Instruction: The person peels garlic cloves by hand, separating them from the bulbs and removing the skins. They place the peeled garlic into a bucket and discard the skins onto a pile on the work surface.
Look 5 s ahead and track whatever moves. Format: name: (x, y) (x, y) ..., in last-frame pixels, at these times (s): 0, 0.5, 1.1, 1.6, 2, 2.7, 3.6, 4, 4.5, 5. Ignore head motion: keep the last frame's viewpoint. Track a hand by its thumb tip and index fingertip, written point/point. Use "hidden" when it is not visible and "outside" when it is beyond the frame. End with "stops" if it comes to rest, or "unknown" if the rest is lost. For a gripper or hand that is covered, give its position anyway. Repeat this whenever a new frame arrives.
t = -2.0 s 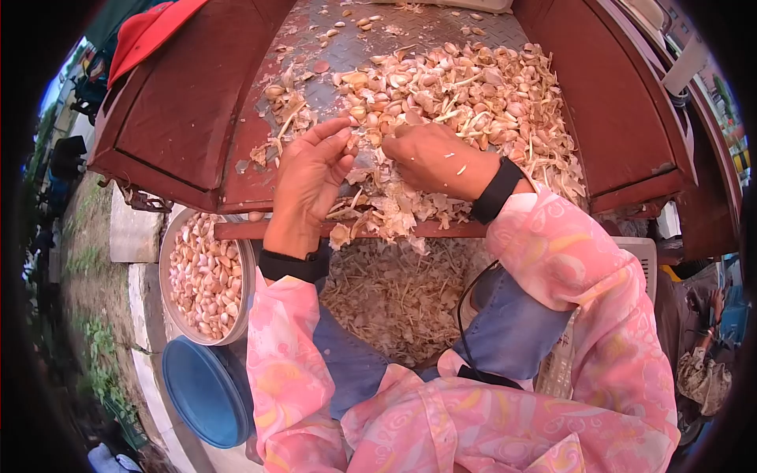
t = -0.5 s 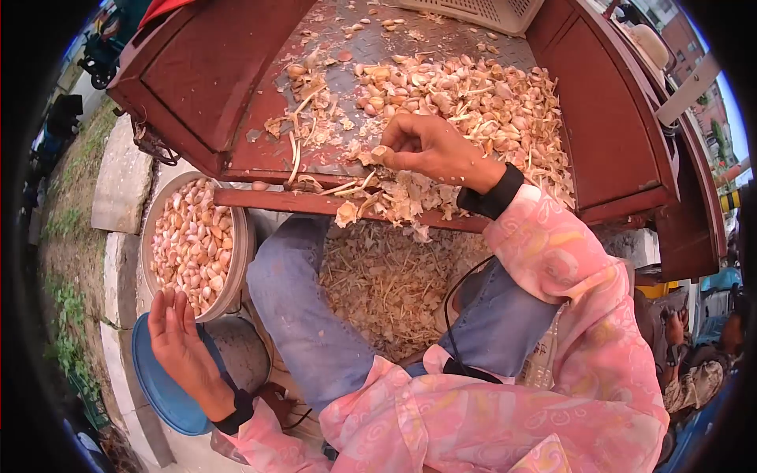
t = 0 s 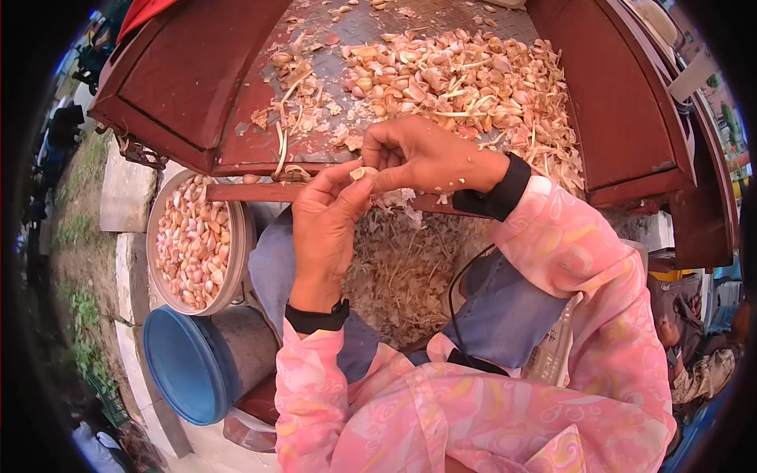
small garlic clove: hidden hidden hidden (389, 156) (390, 153) (389, 146) (279, 224) (189, 230) hidden hidden
left hand: (363, 179)/(362, 161) (364, 198)/(363, 183) (368, 177)/(379, 168) (413, 464)/(464, 429) outside (171, 246)/(175, 241) (269, 235)/(274, 218) (185, 235)/(187, 227) (363, 83)/(357, 83) (369, 95)/(370, 95)
right hand: (368, 185)/(375, 173) (396, 200)/(401, 196) (400, 185)/(400, 188) (389, 164)/(391, 161) (389, 160)/(391, 158) (391, 152)/(387, 146) (378, 233)/(377, 226) (346, 85)/(344, 82) (353, 38)/(361, 38) (340, 61)/(338, 53)

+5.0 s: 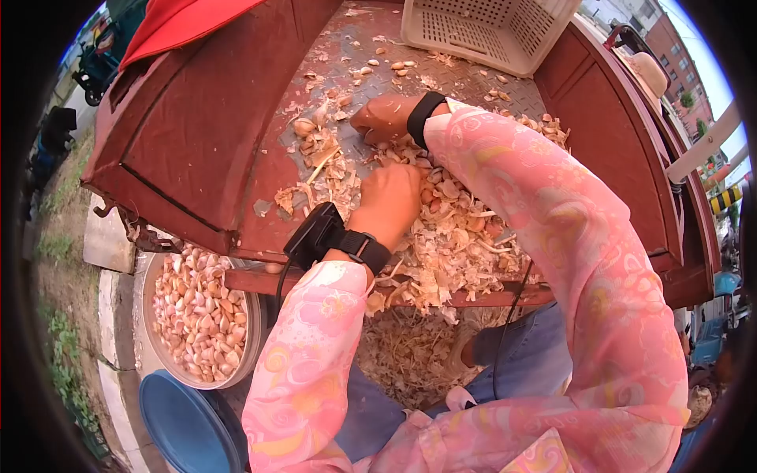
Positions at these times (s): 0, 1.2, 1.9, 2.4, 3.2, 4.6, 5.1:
pale garlic clove: hidden hidden hidden hidden hidden (412, 226) (441, 296)
left hand: (406, 189)/(406, 188) (429, 363)/(450, 357) (417, 363)/(437, 364) (334, 342)/(355, 339) (239, 313)/(240, 300) (413, 225)/(408, 210) (449, 301)/(449, 292)

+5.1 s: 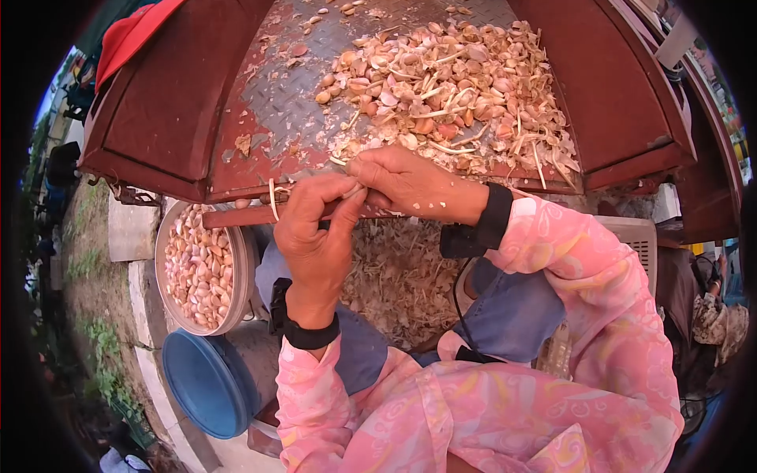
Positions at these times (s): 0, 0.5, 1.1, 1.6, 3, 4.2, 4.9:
pale garlic clove: (352, 189) (284, 215) hidden hidden hidden hidden hidden
left hand: (357, 192)/(350, 181) (278, 226)/(273, 214) (215, 233)/(217, 222) (336, 170)/(343, 165) (350, 173)/(359, 163) (206, 225)/(212, 212) (205, 420)/(227, 412)
right hand: (349, 166)/(364, 195) (373, 214)/(369, 203) (321, 108)/(322, 101) (359, 172)/(352, 164) (380, 152)/(372, 148) (328, 106)/(325, 101) (334, 84)/(322, 75)

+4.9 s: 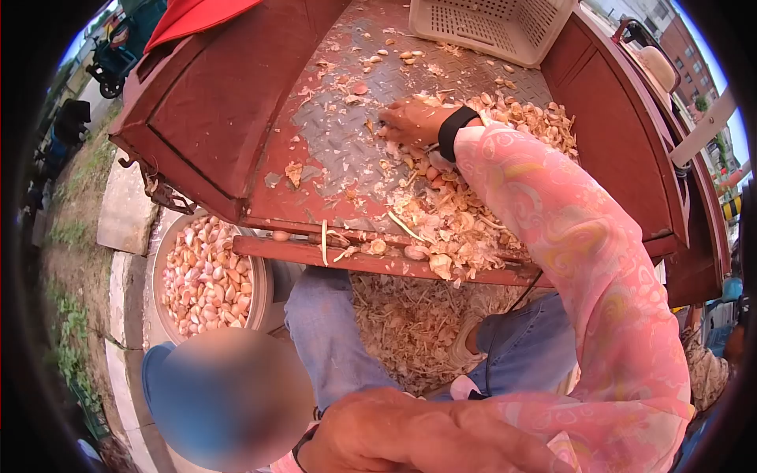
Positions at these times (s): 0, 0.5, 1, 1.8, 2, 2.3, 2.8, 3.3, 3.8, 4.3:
small pale garlic clove: hidden hidden (246, 331) (372, 277) (464, 458) hidden hidden hidden hidden hidden
left hand: outside/(509, 459) outside (234, 349)/(230, 310) (358, 279)/(371, 252) (456, 469)/(496, 421) outside unknown
right hand: (395, 136)/(383, 122) (384, 147)/(381, 141) (359, 154)/(358, 146) (396, 251)/(386, 232) (395, 180)/(391, 174) (377, 184)/(374, 178) (428, 268)/(417, 260) (419, 269)/(409, 259) (411, 277)/(394, 259) (432, 275)/(424, 256)

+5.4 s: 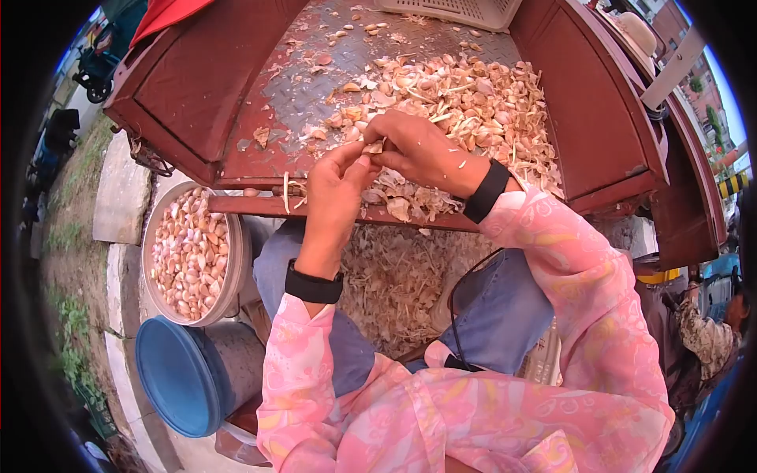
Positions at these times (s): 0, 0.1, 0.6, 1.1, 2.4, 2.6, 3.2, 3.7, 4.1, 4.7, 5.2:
brownish garlic clove: (374, 148) (383, 156) (375, 175) hidden hidden hidden hidden hidden hidden hidden hidden
left hand: (366, 156)/(366, 143) (380, 161)/(379, 151) (368, 171)/(372, 171) (376, 183)/(387, 180) outside outside (186, 233)/(181, 224) (343, 145)/(345, 135) (346, 165)/(355, 154) (380, 193)/(378, 166) (186, 219)/(195, 214)
right hand: (375, 158)/(374, 139) (384, 168)/(384, 149) (400, 165)/(400, 150) (384, 191)/(394, 164) (362, 137)/(354, 134) (364, 133)/(363, 129) (376, 130)/(376, 126) (385, 133)/(384, 129) (362, 197)/(356, 179) (384, 179)/(391, 178) (381, 146)/(377, 140)

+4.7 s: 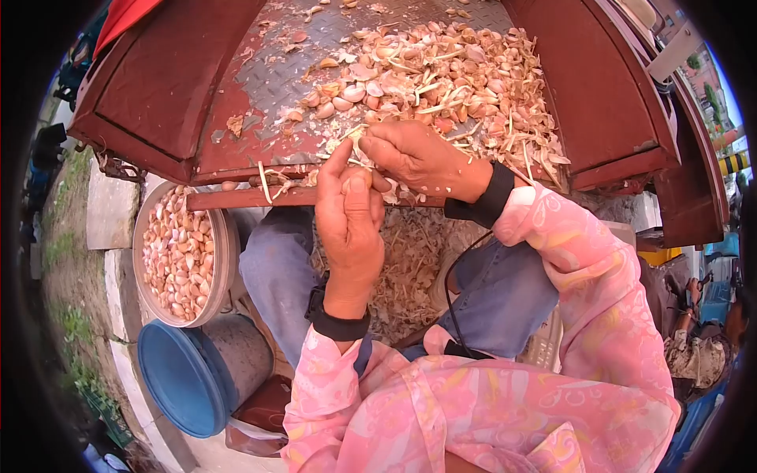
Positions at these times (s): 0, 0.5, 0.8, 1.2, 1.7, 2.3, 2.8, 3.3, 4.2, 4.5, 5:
large white garlic clove: hidden hidden hidden (366, 100) hidden hidden hidden (515, 119) hidden hidden hidden
left hand: (358, 178)/(355, 147) (165, 223)/(174, 216) (179, 216)/(178, 208) (302, 112)/(305, 110) (347, 98)/(344, 85) (326, 110)/(317, 104) (346, 110)/(339, 98) (349, 108)/(344, 111) outside outside outside
right hand: (363, 161)/(372, 159) (360, 124)/(356, 117) (327, 118)/(324, 110) (382, 96)/(358, 85) (587, 308)/(589, 320) (661, 286)/(632, 344) (695, 312)/(681, 339) (515, 132)/(518, 116) (322, 65)/(319, 61) (329, 71)/(328, 68) (361, 116)/(353, 102)

